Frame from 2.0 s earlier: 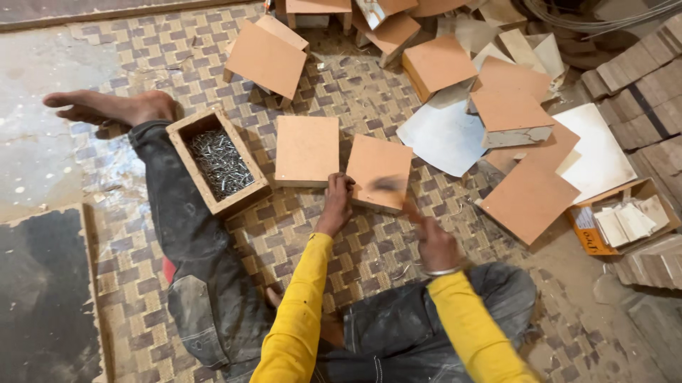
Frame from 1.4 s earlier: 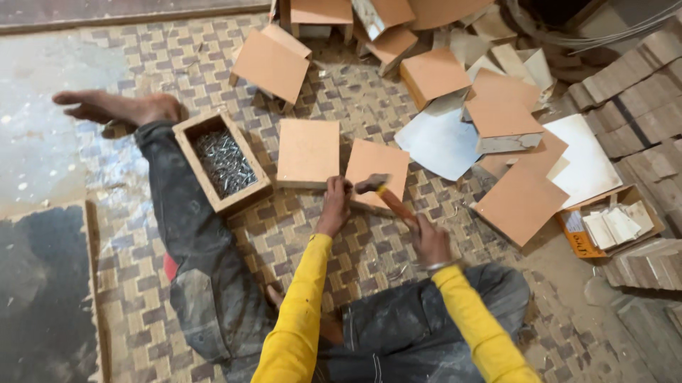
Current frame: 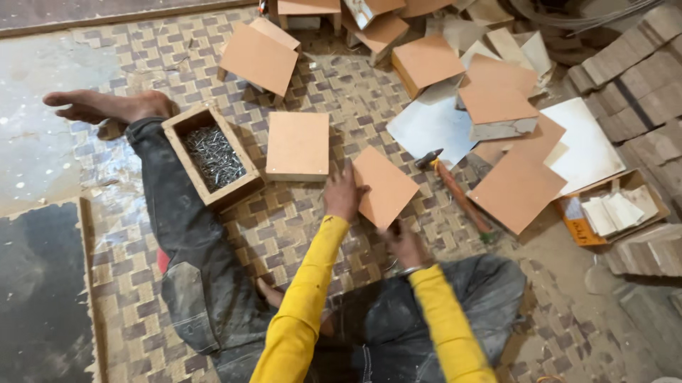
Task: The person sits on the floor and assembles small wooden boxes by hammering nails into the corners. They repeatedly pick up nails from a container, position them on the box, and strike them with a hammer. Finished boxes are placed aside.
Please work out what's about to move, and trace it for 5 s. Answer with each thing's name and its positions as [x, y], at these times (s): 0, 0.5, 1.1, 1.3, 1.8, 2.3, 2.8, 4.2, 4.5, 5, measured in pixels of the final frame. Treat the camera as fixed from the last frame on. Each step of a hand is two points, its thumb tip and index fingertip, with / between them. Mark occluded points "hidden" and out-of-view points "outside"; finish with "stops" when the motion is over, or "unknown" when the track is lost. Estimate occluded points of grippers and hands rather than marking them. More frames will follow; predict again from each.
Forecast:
wooden-handled hammer: [459, 195] [459, 195] [459, 195] [452, 199] [449, 202] [433, 196] [424, 206] [400, 219] [396, 218] [405, 211]
small wooden box with tan top: [382, 187] [370, 182] [378, 178] [377, 176] [377, 176] [377, 176] [381, 162] stops
small metal nail: hidden hidden hidden hidden hidden hidden [366, 173] [371, 185] [370, 185] [376, 188]
left hand: [370, 189]/[348, 163] [334, 208]/[334, 205] [236, 163]/[236, 162] [236, 163]/[232, 165] [343, 185]/[349, 184] [366, 202]/[365, 198] [365, 173]/[364, 170] [367, 186]/[370, 183] stops
right hand: [389, 228]/[400, 216] [388, 204]/[403, 193] [407, 188]/[411, 173] [440, 196]/[448, 186] [452, 212]/[463, 207] [423, 216]/[423, 221] [409, 227]/[414, 226] [398, 243]/[395, 247] [395, 241]/[390, 244] [404, 234]/[403, 233]

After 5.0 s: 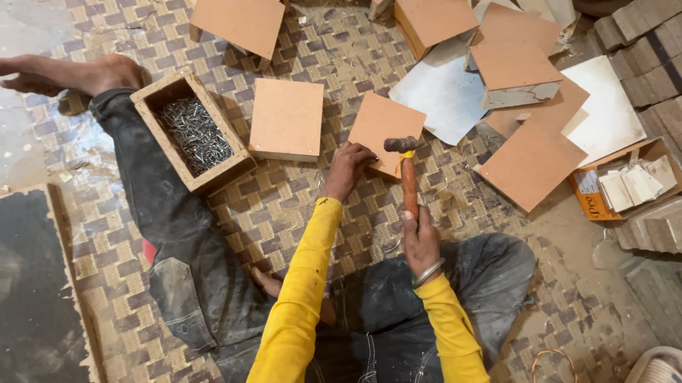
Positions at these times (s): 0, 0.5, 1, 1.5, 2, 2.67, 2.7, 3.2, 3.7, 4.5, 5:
wooden-handled hammer: [409, 189] [400, 192] [430, 185] [401, 187] [423, 172] [421, 225] [422, 224] [421, 240] [419, 232] [392, 167] [395, 153]
small wooden box with tan top: [386, 134] [386, 133] [387, 135] [386, 134] [386, 136] [385, 155] [384, 160] [516, 110] [566, 64] stops
small wooden box with tan top: [287, 119] [287, 119] [287, 119] [287, 119] [287, 119] [287, 119] [287, 119] [287, 119] [287, 119] [288, 120] [342, 127]
left hand: [371, 161]/[374, 156] [370, 161]/[373, 156] [353, 155]/[352, 142] [354, 154]/[354, 139] [356, 152]/[355, 135] [363, 168]/[355, 164] [364, 172]/[360, 173] [352, 167]/[353, 147] [387, 219]/[385, 216] [284, 129]/[255, 105] [331, 159]/[317, 136]
right hand: [407, 211]/[405, 209] [403, 211]/[406, 208] [415, 208]/[419, 208] [406, 208]/[416, 200] [408, 199]/[414, 198] [409, 230]/[429, 214] [408, 223]/[429, 206] [485, 138]/[485, 131] [406, 230]/[421, 197] [384, 188]/[394, 160] [363, 163]/[377, 134]

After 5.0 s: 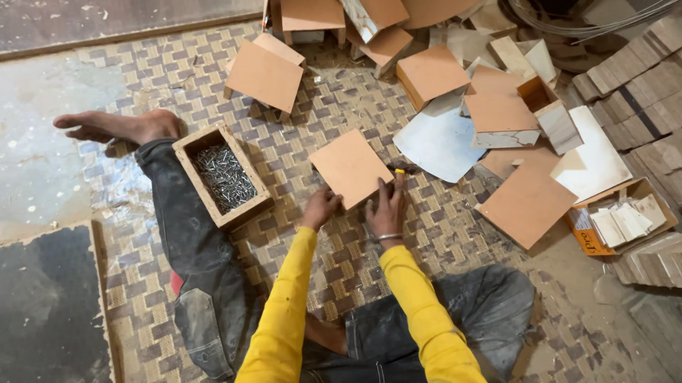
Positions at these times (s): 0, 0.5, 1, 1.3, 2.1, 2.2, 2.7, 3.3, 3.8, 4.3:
wooden-handled hammer: [400, 194] [400, 194] [399, 207] [408, 215] [401, 221] [400, 223] [389, 234] [378, 238] [385, 235] [387, 230]
left hand: [341, 197]/[327, 176] [234, 178]/[236, 181] [273, 190]/[272, 178] [350, 201]/[351, 193] [347, 202]/[345, 198] [347, 204]/[345, 200] [346, 203]/[347, 199] [353, 203]/[353, 198] stops
right hand: [370, 200]/[383, 174] [364, 210]/[377, 190] [388, 230]/[407, 215] [402, 234]/[410, 233] [391, 241]/[394, 241] [390, 242]/[394, 244] [391, 261]/[389, 272] [386, 269]/[393, 268] [392, 268]/[397, 266] [396, 266]/[400, 263]

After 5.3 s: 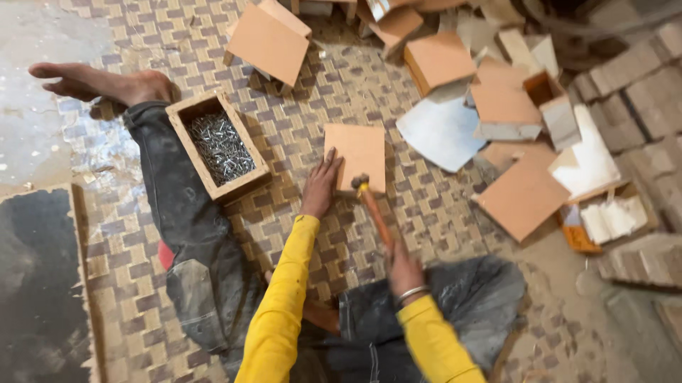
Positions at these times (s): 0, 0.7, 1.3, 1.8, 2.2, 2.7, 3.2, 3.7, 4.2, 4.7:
wooden-handled hammer: [377, 218] [419, 233] [416, 232] [416, 232] [414, 214] [410, 239] [412, 242] [409, 240] [380, 211] [379, 213]
small wooden box with tan top: [355, 159] [355, 170] [345, 176] [349, 163] [352, 153] stops
left hand: [332, 178]/[340, 154] [332, 176]/[327, 169] [295, 131]/[303, 117] [233, 151]/[236, 152] [271, 166]/[267, 163] [345, 175]/[348, 167] [336, 177]/[336, 174] [343, 182]/[341, 178] [347, 181]/[347, 177] [349, 186]/[349, 180]
right hand: [387, 248]/[395, 246] [416, 260]/[429, 250] [345, 194]/[369, 170] [357, 173]/[377, 155] [393, 213]/[410, 189] [400, 248]/[406, 236] [394, 249]/[393, 246] [391, 249]/[393, 249] [373, 237]/[375, 242] [378, 238]/[379, 242]

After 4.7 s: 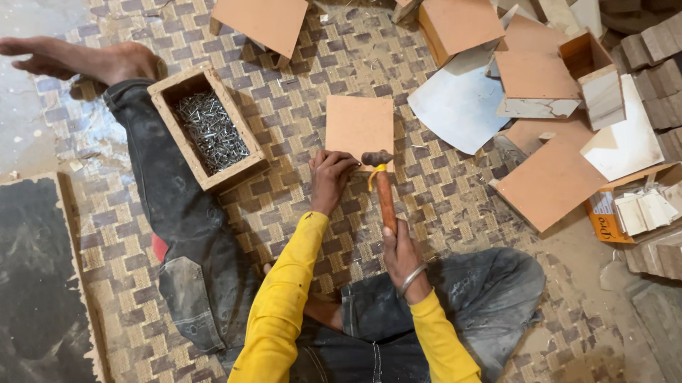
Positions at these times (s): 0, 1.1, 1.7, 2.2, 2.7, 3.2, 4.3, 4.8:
wooden-handled hammer: [386, 202] [380, 200] [412, 198] [388, 203] [440, 209] [441, 186] [441, 195] [445, 186]
small wooden box with tan top: [359, 132] [364, 133] [364, 135] [364, 140] [497, 118] stops
small wooden box with tan top: [259, 20] [259, 20] [259, 20] [259, 20] [259, 8] [294, 38] [348, 143] [357, 138]
left hand: [355, 168]/[355, 161] [344, 159]/[343, 151] [343, 163]/[343, 153] [342, 163]/[342, 148] [279, 37]/[273, 41] [290, 98]/[294, 93] [314, 136]/[311, 140] [220, 146]/[217, 140]
right hand: [386, 225]/[387, 228] [390, 224]/[398, 225] [402, 226]/[406, 220] [396, 224]/[405, 216] [429, 231]/[445, 217] [427, 213]/[446, 201] [368, 155]/[383, 148] [428, 192]/[443, 188]

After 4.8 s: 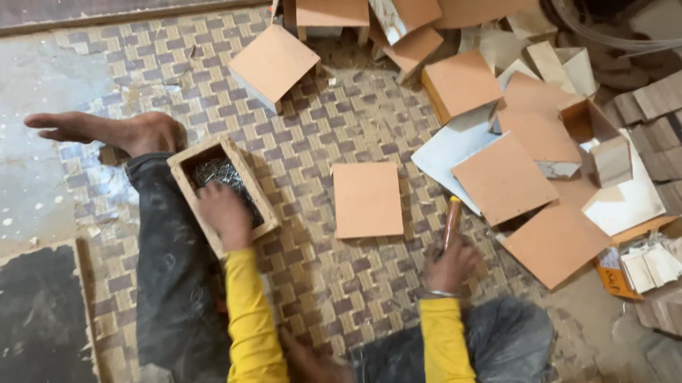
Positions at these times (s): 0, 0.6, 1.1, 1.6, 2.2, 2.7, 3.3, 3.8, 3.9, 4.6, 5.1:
wooden-handled hammer: [451, 232] [413, 261] [408, 255] [400, 256] [403, 255] [407, 257] [409, 262] [393, 257] [393, 258] [394, 260] [404, 255]
small metal nail: hidden hidden hidden [350, 209] [336, 208] [350, 213] [354, 213] [361, 216] [363, 214] [367, 214] [369, 214]
left hand: [230, 196]/[227, 190] [282, 199]/[279, 197] [351, 215]/[345, 197] [350, 212]/[350, 208] [338, 207]/[335, 204] [351, 216]/[348, 212] [355, 216]/[352, 212] [355, 220]/[358, 212] [358, 220]/[359, 212] [366, 218]/[365, 212] [353, 211]/[350, 207]
right hand: [434, 238]/[449, 233] [415, 272]/[408, 275] [390, 267]/[395, 272] [384, 270]/[390, 273] [390, 279]/[399, 270] [396, 278]/[396, 286] [401, 284]/[397, 293] [400, 290]/[391, 304] [401, 290]/[393, 305] [407, 291]/[401, 305] [415, 294]/[409, 304]

